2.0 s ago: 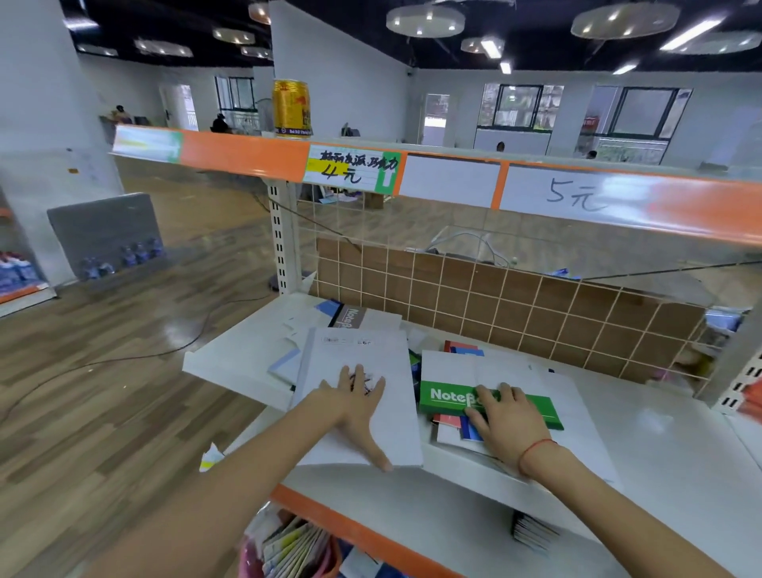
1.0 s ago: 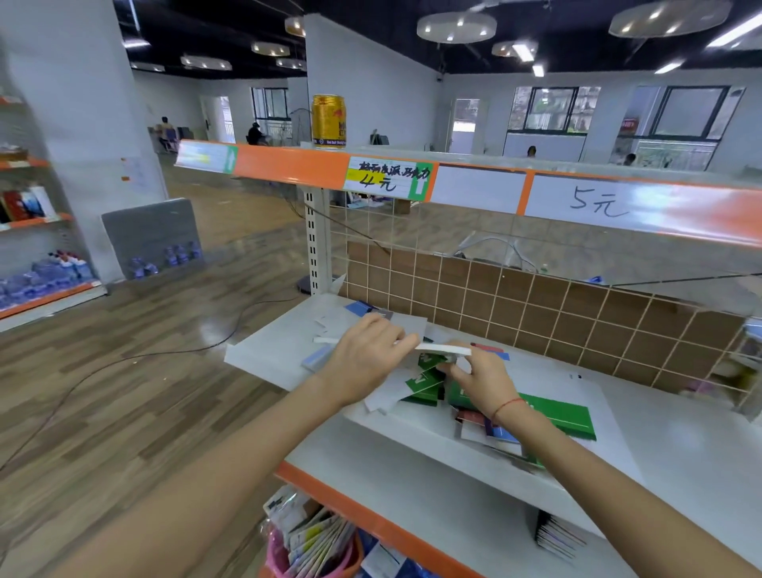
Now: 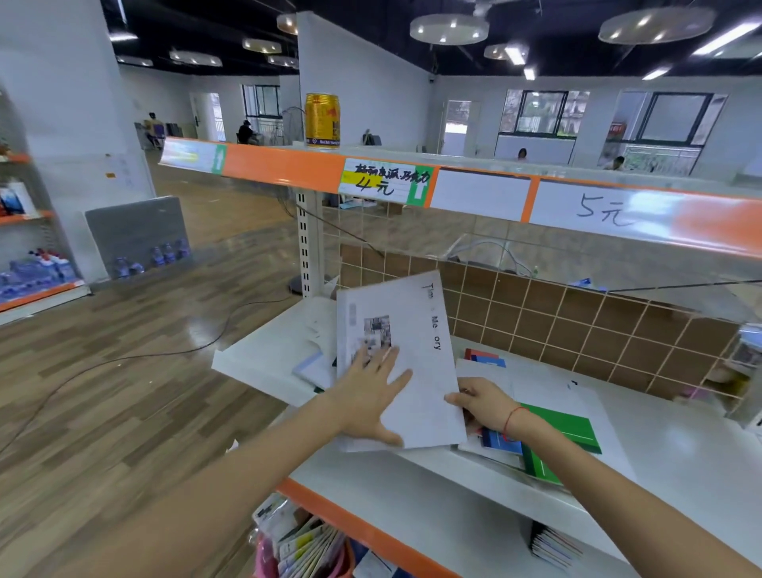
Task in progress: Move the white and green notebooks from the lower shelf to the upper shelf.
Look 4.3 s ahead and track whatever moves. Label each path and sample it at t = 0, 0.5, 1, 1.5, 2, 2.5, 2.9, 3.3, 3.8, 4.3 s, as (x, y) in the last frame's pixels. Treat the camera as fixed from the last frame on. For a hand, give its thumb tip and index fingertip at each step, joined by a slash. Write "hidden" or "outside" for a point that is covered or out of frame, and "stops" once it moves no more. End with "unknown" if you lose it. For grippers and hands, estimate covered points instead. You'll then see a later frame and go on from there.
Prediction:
large white notebook with photo cover: (396, 361) (396, 388) (396, 387) (395, 387) (526, 375) outside outside outside outside outside
green and white notebook: (536, 411) (517, 397) (537, 447) (556, 485) outside outside outside outside outside outside
left hand: (401, 437)/(410, 361) (389, 455)/(409, 389) (384, 450)/(404, 392) (373, 435)/(405, 393) (467, 429)/(510, 386) outside outside outside outside outside
right hand: (449, 394)/(443, 401) (505, 401)/(520, 392) (587, 493)/(526, 422) outside/(557, 507) outside outside outside outside outside outside

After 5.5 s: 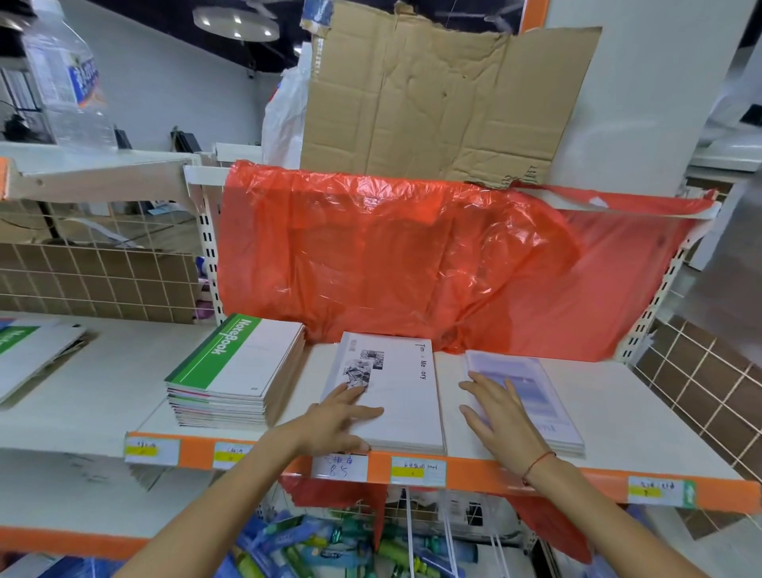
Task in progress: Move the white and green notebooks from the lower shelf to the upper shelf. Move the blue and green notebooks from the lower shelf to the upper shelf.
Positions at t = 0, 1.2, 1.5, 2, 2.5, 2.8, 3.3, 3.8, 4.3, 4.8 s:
green and white notebook: (24, 355) (24, 355) (24, 355) (24, 355) (3, 359) (16, 355) outside outside outside (43, 313)
left hand: (374, 449)/(382, 406) (236, 429)/(231, 375) outside outside outside outside outside outside outside outside
right hand: (462, 403)/(459, 387) (324, 392)/(324, 381) (110, 432)/(118, 406) outside outside outside outside outside outside (35, 366)/(14, 326)

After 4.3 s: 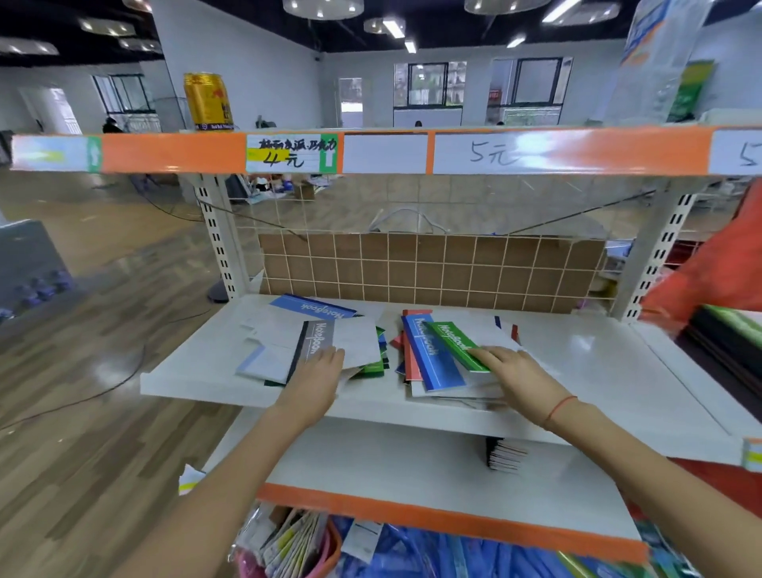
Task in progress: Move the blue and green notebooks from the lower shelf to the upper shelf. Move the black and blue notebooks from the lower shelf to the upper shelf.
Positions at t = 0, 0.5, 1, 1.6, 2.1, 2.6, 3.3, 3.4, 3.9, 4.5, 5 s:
green and white notebook: (476, 346) (617, 308) outside outside outside outside hidden hidden hidden hidden hidden
gray-black and white notebook: (336, 346) (482, 301) (646, 299) (657, 292) (675, 294) (715, 310) (724, 353) (723, 352) (719, 352) (738, 336) (738, 336)
left hand: (330, 376)/(341, 348) (450, 342)/(490, 310) (653, 333)/(697, 296) (675, 345)/(723, 299) (713, 325)/(759, 292) outside outside outside outside (528, 362)/(507, 326) (334, 401)/(323, 359)
right hand: (508, 390)/(473, 348) (680, 366)/(644, 323) outside outside outside outside outside outside outside (632, 368)/(614, 346) (458, 386)/(451, 335)

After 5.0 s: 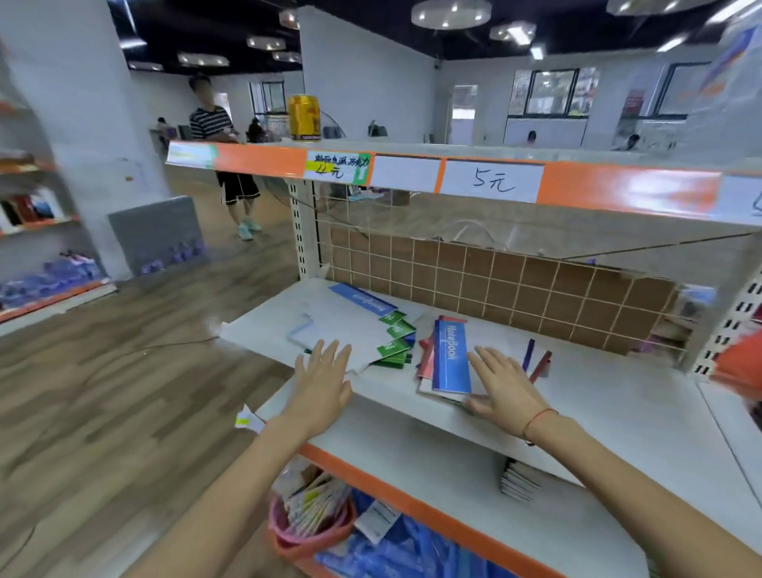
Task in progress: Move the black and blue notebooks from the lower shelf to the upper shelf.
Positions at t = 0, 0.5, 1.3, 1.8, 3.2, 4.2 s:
blue and white notebook: (474, 358) (475, 357) (470, 359) (471, 359) (467, 362) (654, 395)
blue and white notebook: (351, 313) (351, 313) (364, 327) (376, 335) (367, 342) (481, 330)
left hand: (346, 374)/(346, 338) (334, 341)/(340, 307) (383, 348)/(389, 322) (318, 347)/(347, 318) (354, 372)/(369, 351) (409, 383)/(467, 343)
right hand: (460, 391)/(466, 344) (457, 405)/(463, 350) (458, 405)/(460, 353) (457, 404)/(460, 355) (484, 391)/(463, 361) (710, 466)/(668, 406)

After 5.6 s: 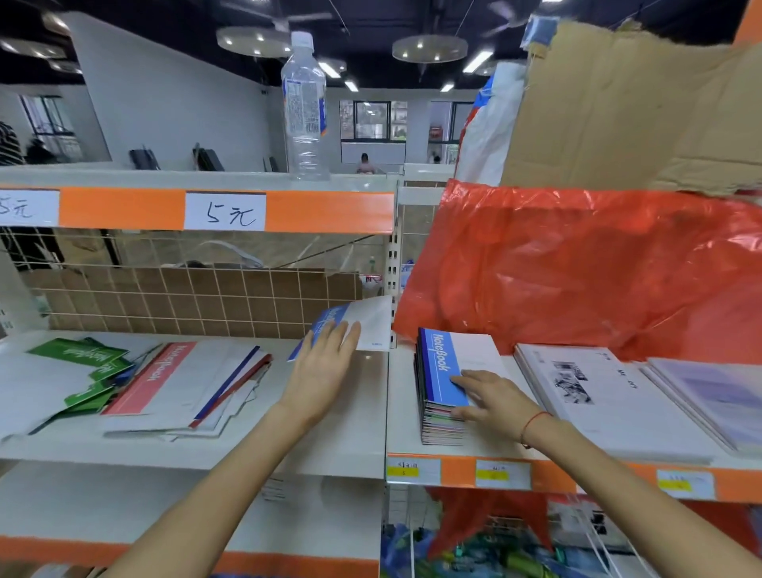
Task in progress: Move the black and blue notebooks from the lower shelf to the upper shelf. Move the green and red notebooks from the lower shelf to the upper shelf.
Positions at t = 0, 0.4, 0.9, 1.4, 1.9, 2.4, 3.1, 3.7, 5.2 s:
blue and white notebook: (462, 369) (463, 368) (478, 387) hidden hidden hidden hidden hidden hidden
blue and white notebook: (348, 327) (365, 331) (438, 332) (465, 370) (466, 368) (450, 369) stops
green and white notebook: (57, 369) (57, 369) (57, 369) (57, 369) (57, 369) (57, 369) (57, 369) (57, 369) (97, 374)
left hand: (308, 388)/(339, 339) (332, 396)/(357, 344) (430, 366)/(440, 345) (472, 409)/(465, 387) (477, 407)/(470, 383) (395, 389)/(388, 353) outside outside (56, 395)/(49, 369)
right hand: (454, 410)/(450, 373) (453, 412)/(449, 371) (533, 400)/(527, 363) (555, 415)/(545, 378) (556, 420)/(544, 382) (459, 382)/(463, 373) (146, 419)/(158, 376) (127, 418)/(153, 366) (98, 405)/(153, 374)

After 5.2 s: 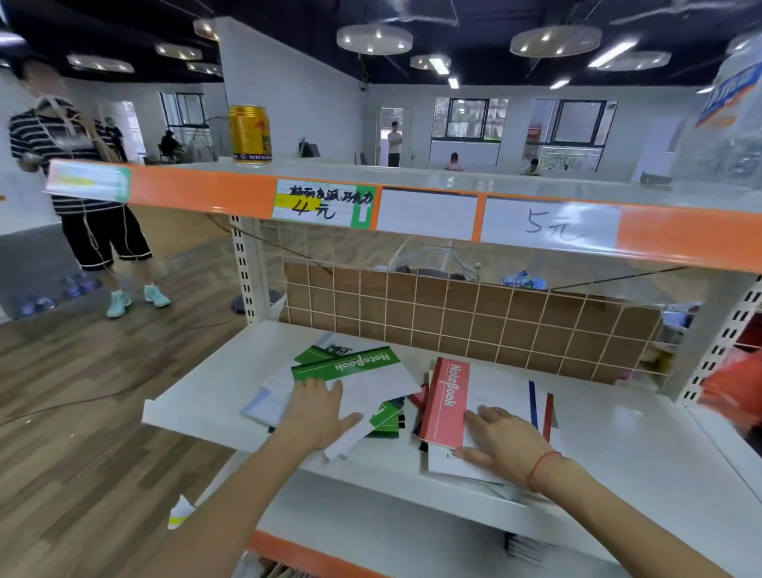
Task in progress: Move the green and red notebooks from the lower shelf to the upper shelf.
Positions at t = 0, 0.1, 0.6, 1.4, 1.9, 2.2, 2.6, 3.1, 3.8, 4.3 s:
red and white notebook: (476, 405) (476, 405) (476, 406) (476, 404) (529, 383) (671, 406) outside outside outside outside
green and white notebook: (354, 383) (355, 386) (368, 397) (370, 393) (420, 365) (533, 378) (746, 418) outside outside outside
left hand: (358, 411)/(334, 376) (370, 409)/(344, 378) (370, 445)/(361, 395) (336, 430)/(373, 392) (375, 397)/(422, 351) (483, 409)/(531, 367) (687, 493)/(725, 435) (756, 489)/outside outside outside
right hand: (460, 449)/(456, 405) (461, 448)/(456, 405) (448, 440)/(457, 407) (511, 511)/(475, 441) (579, 456)/(542, 399) (753, 462)/(697, 414) outside outside outside outside

